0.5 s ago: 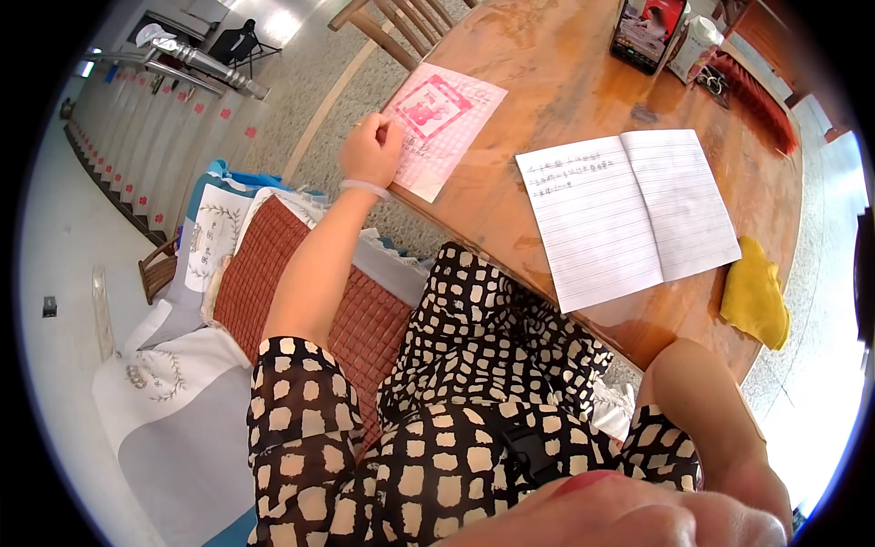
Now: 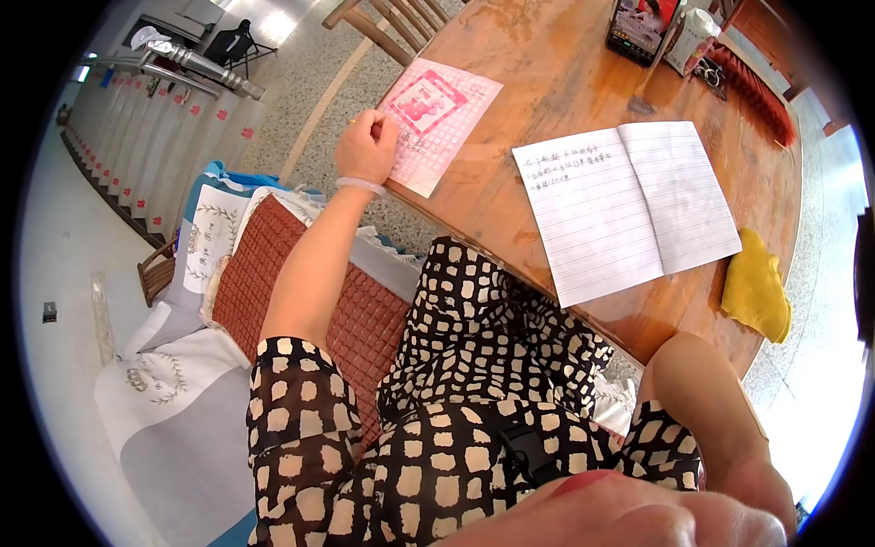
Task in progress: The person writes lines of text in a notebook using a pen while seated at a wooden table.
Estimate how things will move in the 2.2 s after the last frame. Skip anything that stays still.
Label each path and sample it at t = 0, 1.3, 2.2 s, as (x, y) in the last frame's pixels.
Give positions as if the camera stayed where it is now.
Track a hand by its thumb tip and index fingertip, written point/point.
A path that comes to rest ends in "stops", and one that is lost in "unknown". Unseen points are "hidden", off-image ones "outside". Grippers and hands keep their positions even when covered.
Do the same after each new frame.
left hand: (392, 122)/(386, 129) (515, 89)/(498, 86) (556, 169)/(553, 127)

